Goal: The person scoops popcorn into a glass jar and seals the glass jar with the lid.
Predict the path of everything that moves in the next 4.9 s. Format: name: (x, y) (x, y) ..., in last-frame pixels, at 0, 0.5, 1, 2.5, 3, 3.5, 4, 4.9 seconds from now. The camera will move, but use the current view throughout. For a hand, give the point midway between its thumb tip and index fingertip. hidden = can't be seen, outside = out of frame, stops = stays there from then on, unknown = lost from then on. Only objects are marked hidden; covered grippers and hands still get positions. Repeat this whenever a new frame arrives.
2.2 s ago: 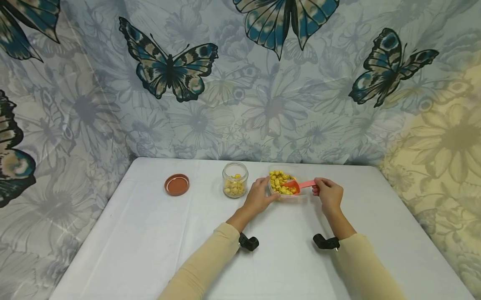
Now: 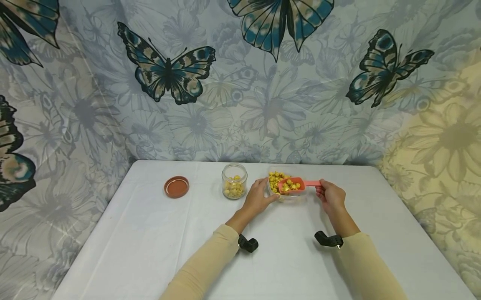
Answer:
pink plastic scoop: (296, 185) (296, 185) (296, 185) (297, 176) (294, 174) (292, 171) (289, 169) (276, 165)
left hand: (280, 186) (280, 186) (280, 186) (280, 181) (277, 176) (274, 173) (267, 170) (258, 168)
right hand: (328, 180) (328, 180) (328, 180) (330, 169) (328, 166) (325, 164) (321, 162) (310, 157)

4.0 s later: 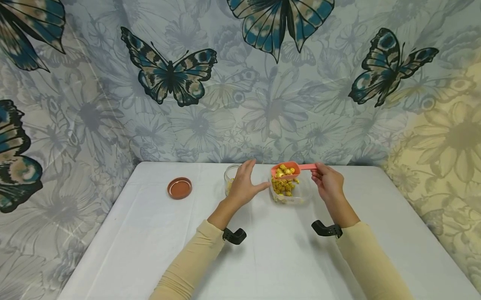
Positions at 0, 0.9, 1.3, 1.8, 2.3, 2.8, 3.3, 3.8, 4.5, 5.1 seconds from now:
pink plastic scoop: (291, 170) (278, 166) (272, 165) (265, 166) (263, 168) (262, 166) (258, 165) stops
left hand: (269, 171) (260, 169) (255, 169) (248, 170) (243, 173) stops
right hand: (324, 163) (312, 158) (306, 157) (299, 158) (297, 159) (296, 157) (288, 153) (276, 145) (281, 146) (285, 148)

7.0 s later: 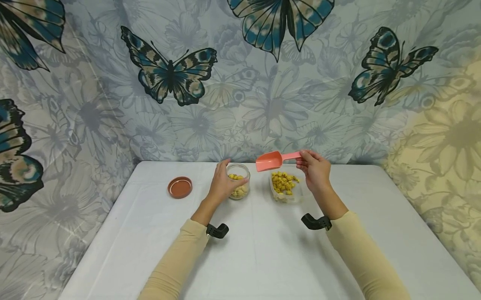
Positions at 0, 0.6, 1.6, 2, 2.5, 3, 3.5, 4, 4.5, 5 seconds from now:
pink plastic scoop: (273, 160) (278, 159) (293, 162) (297, 163) (300, 165) (301, 170) (303, 172) (304, 175) (299, 175) (294, 179)
left hand: (245, 169) (248, 165) (264, 170) (271, 174) (279, 181) (282, 185) stops
right hand: (309, 150) (314, 149) (329, 149) (333, 150) (335, 152) (336, 156) (333, 157) (330, 159) (322, 157) (319, 161)

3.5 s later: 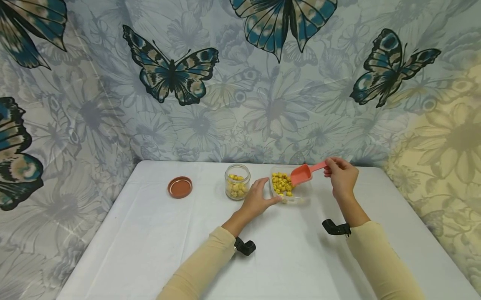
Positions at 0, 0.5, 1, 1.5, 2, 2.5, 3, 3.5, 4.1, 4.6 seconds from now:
pink plastic scoop: (304, 173) (304, 177) (300, 176) (295, 180) (293, 184) (293, 186) (294, 184) stops
right hand: (334, 158) (331, 160) (322, 158) (319, 163) (318, 174) (320, 177) (323, 176) (325, 176) stops

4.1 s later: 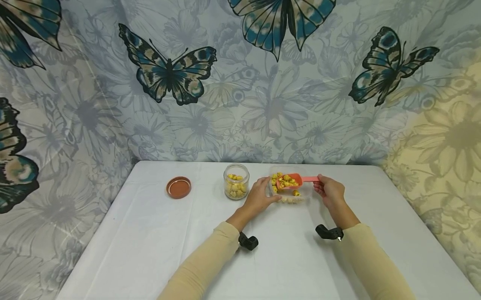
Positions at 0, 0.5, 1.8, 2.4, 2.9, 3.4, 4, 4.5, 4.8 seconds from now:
pink plastic scoop: (295, 180) (295, 180) (293, 178) (293, 175) (291, 170) (287, 165) (277, 162) (268, 161) (263, 164)
right hand: (325, 176) (326, 176) (325, 171) (326, 168) (324, 162) (319, 156) (311, 154) (301, 153) (296, 154)

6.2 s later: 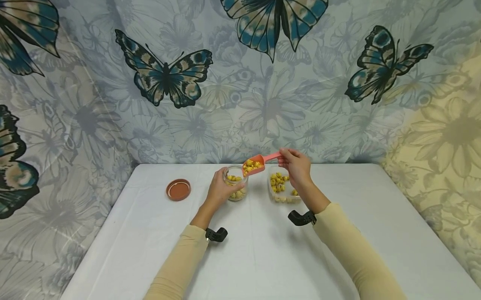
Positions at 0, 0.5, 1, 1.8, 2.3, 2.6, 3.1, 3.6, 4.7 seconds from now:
pink plastic scoop: (257, 163) (253, 162) (252, 161) (254, 162) (253, 162) (253, 162) (256, 161) (262, 159) (281, 160)
left hand: (241, 176) (242, 176) (242, 176) (241, 176) (241, 176) (241, 176) (241, 176) (243, 173) (259, 171)
right hand: (287, 149) (280, 144) (277, 142) (281, 143) (282, 144) (282, 145) (286, 145) (295, 144) (316, 146)

